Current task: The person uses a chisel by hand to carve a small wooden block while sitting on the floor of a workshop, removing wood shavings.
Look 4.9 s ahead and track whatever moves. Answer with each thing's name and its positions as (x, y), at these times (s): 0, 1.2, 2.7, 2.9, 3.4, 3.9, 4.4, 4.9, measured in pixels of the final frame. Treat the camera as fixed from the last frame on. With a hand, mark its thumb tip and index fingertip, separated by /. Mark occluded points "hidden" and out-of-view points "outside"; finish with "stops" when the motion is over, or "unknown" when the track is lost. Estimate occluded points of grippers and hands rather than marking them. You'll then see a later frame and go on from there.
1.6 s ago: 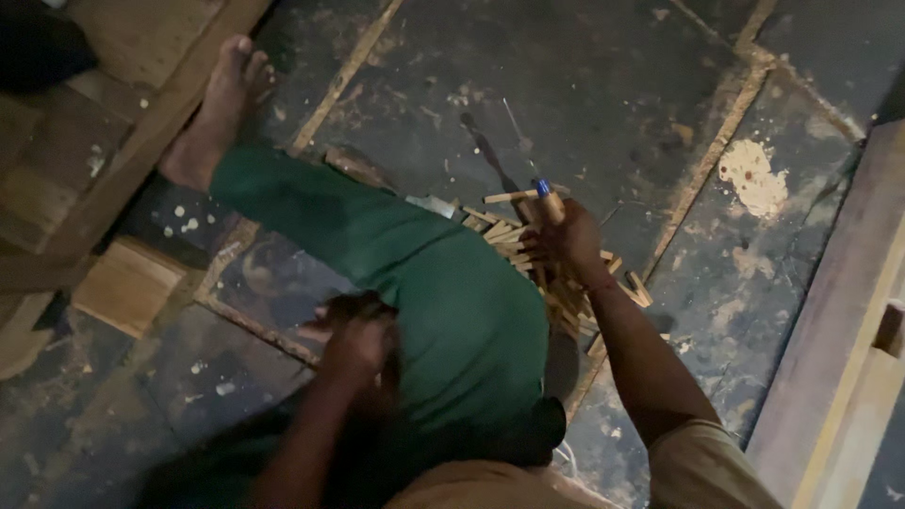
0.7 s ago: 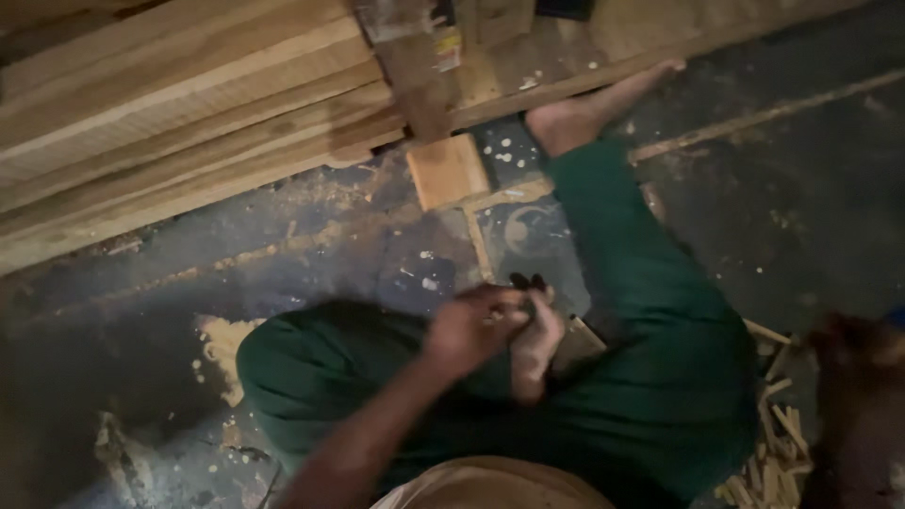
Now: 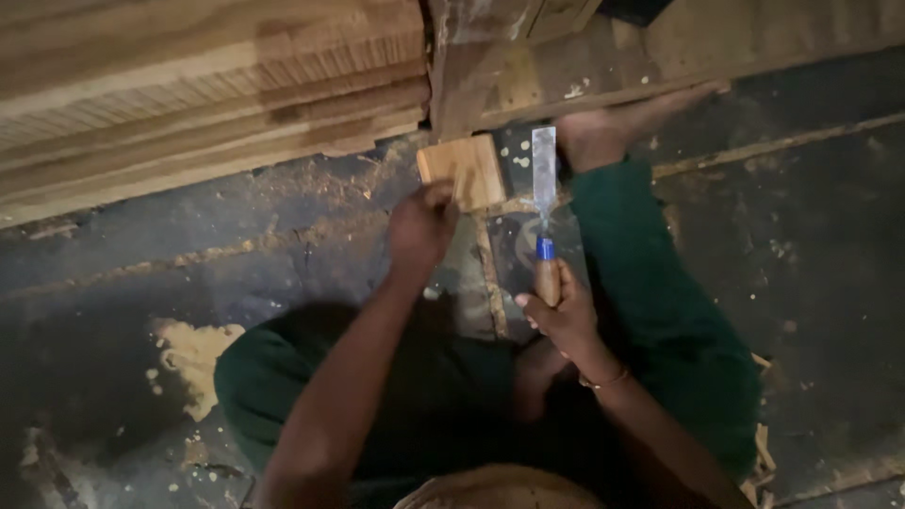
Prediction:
chisel with wooden handle and blue collar: (544, 233) (515, 269) (502, 237) (509, 268) (506, 267) (504, 241) (499, 235) (530, 273)
small wooden peg: (447, 191) (463, 157) hidden (466, 159) stops
left hand: (455, 203)/(453, 194) (474, 164)/(443, 151) (508, 227)/(497, 184) (525, 276)/(507, 234) (517, 277)/(501, 236) (512, 250)/(500, 209) (503, 241)/(493, 200) (536, 283)/(528, 240)
right hand: (523, 301)/(535, 271) (524, 322)/(533, 287) (508, 279)/(522, 241) (515, 315)/(529, 277) (512, 317)/(521, 279) (502, 293)/(515, 257) (505, 281)/(511, 246) (526, 315)/(543, 286)

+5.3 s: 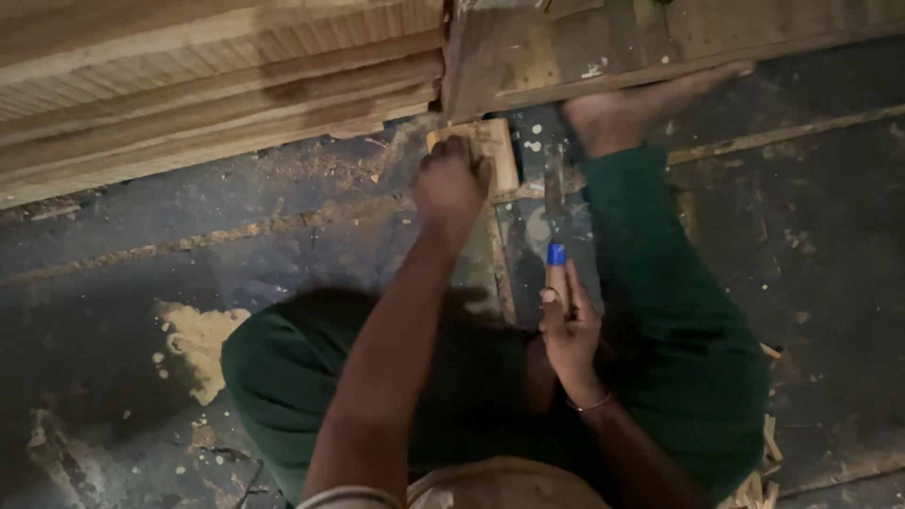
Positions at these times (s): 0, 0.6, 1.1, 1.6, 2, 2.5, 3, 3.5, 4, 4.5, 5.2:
chisel with wooden handle and blue collar: (556, 240) (523, 249) (515, 255) (511, 254) (515, 261) (504, 243) (507, 216) (504, 251) (495, 205) (527, 235) (513, 251)
small wooden peg: (474, 147) (466, 142) (466, 138) (470, 136) (473, 138) (473, 138) (473, 138) (473, 138) (469, 132) (466, 126) (471, 138)
left hand: (484, 162)/(465, 151) (463, 151)/(455, 150) (473, 143)/(444, 142) (480, 144)/(444, 139) (514, 234)/(503, 207) (518, 254)/(505, 210) (512, 217)/(506, 176) (519, 260)/(502, 212) (507, 210)/(498, 169) (468, 146)/(456, 144) (466, 159)/(450, 142)
right hand: (548, 292)/(568, 259) (522, 296)/(538, 267) (520, 306)/(533, 272) (517, 306)/(531, 272) (517, 305)/(529, 271) (503, 292)/(517, 257) (502, 258)/(516, 224) (510, 298)/(522, 264) (501, 249)/(512, 213) (531, 287)/(538, 256) (521, 304)/(529, 268)

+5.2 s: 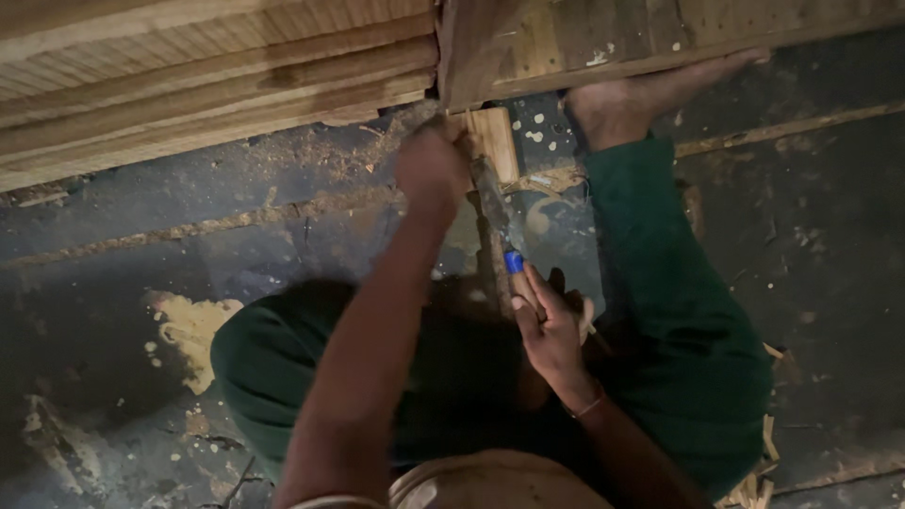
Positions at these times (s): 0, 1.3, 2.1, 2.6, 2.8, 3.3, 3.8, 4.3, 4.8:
chisel with wooden handle and blue collar: (509, 249) (519, 266) (502, 201) (508, 254) (503, 257) (491, 199) (549, 234) (511, 223) (490, 241)
left hand: (463, 152)/(447, 134) (526, 266)/(513, 215) (504, 196)/(502, 146) (514, 258)/(503, 209) (508, 255)/(499, 205) (497, 196)/(494, 150) (469, 150)/(479, 141) (465, 134)/(438, 116) (471, 130)/(431, 116)
right hand: (515, 304)/(525, 267) (523, 309)/(535, 275) (503, 245)/(517, 207) (513, 308)/(523, 274) (507, 307)/(518, 271) (493, 244)/(504, 208) (542, 283)/(556, 250) (510, 269)/(523, 236) (494, 286)/(504, 253)

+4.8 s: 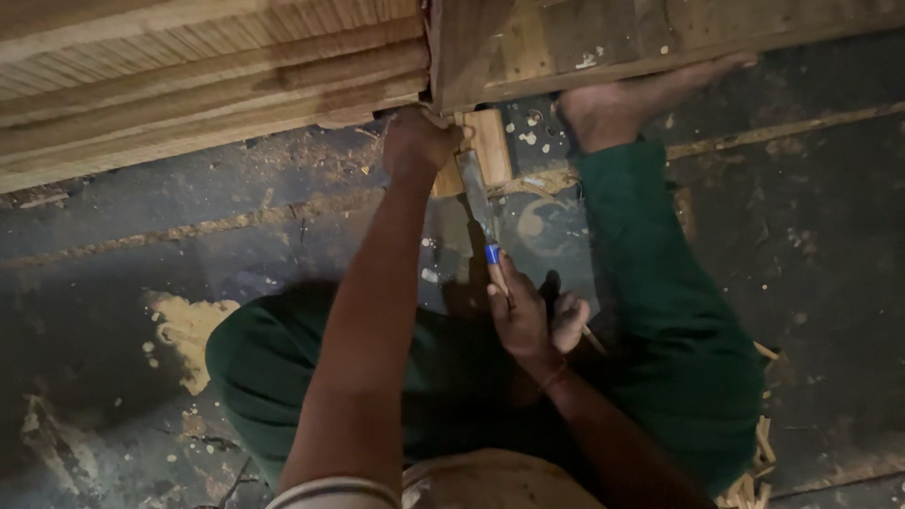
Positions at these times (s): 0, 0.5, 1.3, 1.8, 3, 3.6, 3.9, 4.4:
chisel with wooden handle and blue collar: (488, 243) (489, 233) (493, 248) (487, 226) (486, 243) (495, 218) (514, 229) (489, 241)
left hand: (468, 132)/(429, 119) (491, 222)/(485, 180) (498, 232)/(491, 192) (496, 216)/(488, 171) (496, 229)/(486, 185) (461, 154)/(458, 135) (468, 144)/(455, 139) (465, 135)/(434, 130)
right hand: (492, 289)/(502, 255) (489, 280)/(500, 245) (495, 288)/(507, 254) (489, 269)/(499, 234) (489, 290)/(499, 254) (496, 265)/(509, 229) (507, 277)/(526, 244) (491, 285)/(504, 250)

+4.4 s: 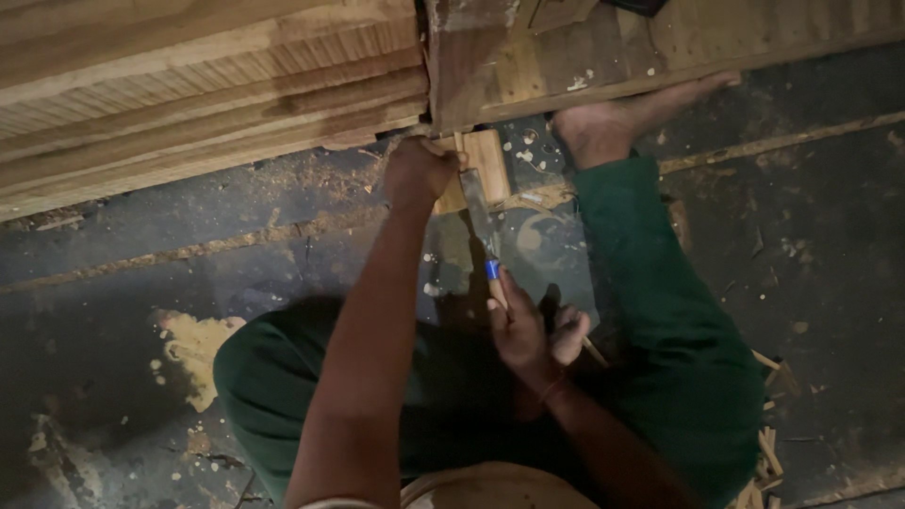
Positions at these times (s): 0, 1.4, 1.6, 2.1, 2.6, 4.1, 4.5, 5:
chisel with wooden handle and blue collar: (488, 257) (498, 263) (494, 252) (487, 234) (501, 255) (528, 235) (521, 247) (516, 250)
small wooden peg: (460, 150) (465, 146) (465, 146) (465, 146) (465, 146) (476, 145) (502, 224) (441, 244)
left hand: (462, 157)/(433, 153) (505, 247)/(500, 215) (497, 248)/(495, 213) (494, 221)/(494, 185) (512, 242)/(506, 203) (473, 154)/(470, 149) (493, 224)/(488, 210) (440, 260)/(435, 241)
right hand: (491, 301)/(503, 266) (503, 303)/(511, 267) (498, 303)/(507, 269) (490, 276)/(500, 240) (505, 297)/(515, 264) (515, 279)/(539, 246) (516, 285)/(528, 246) (516, 293)/(521, 265)

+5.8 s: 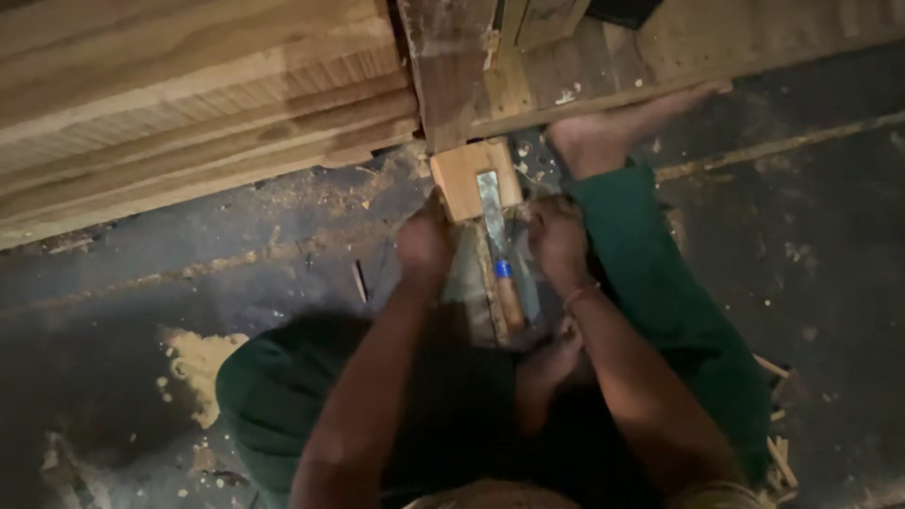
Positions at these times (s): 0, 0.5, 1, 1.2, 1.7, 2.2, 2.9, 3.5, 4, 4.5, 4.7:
small square wooden block: (475, 178) (476, 191) (480, 175) (475, 181) (479, 176) (476, 174) (478, 174) (475, 169) (474, 182) (461, 161) (461, 161)
left hand: (451, 220)/(438, 185) (451, 232)/(437, 198) (468, 222)/(438, 197) (466, 195)/(437, 197) (463, 192)/(441, 199) (460, 189)/(439, 194) (463, 192)/(443, 207) (458, 188)/(441, 200) (455, 200)/(438, 206) (405, 190)/(417, 185) (438, 220)/(437, 218)
right hand: (536, 216)/(530, 208) (521, 200)/(520, 200) (545, 220)/(539, 216) (545, 214)/(542, 213) (543, 229)/(534, 223) (541, 223)/(534, 213) (526, 213)/(530, 205) (553, 226)/(552, 206) (543, 220)/(533, 191) (729, 329)/(732, 328) (791, 428)/(789, 437)

